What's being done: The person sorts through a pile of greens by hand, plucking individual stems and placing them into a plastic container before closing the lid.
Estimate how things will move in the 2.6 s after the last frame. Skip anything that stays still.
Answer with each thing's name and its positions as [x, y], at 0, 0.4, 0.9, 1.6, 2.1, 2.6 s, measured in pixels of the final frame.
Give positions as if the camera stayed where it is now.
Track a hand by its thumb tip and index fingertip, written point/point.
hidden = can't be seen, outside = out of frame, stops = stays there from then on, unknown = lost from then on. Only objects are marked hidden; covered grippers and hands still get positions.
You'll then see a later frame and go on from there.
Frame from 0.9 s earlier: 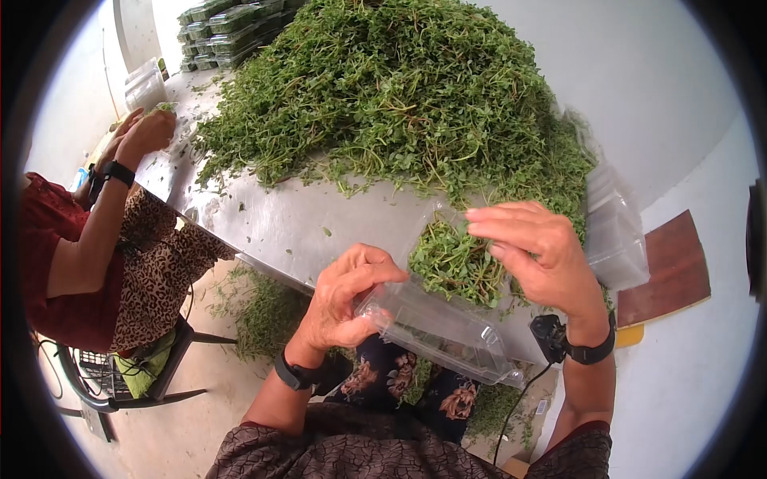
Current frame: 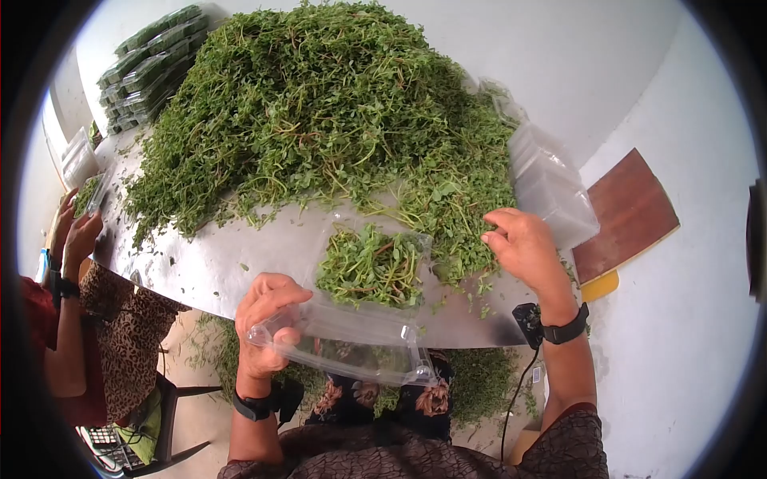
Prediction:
right hand: [489, 234]/[491, 216] [489, 222]/[499, 219] [482, 237]/[486, 219] [490, 232]/[496, 231] [481, 228]/[492, 232] [499, 215]/[499, 222]

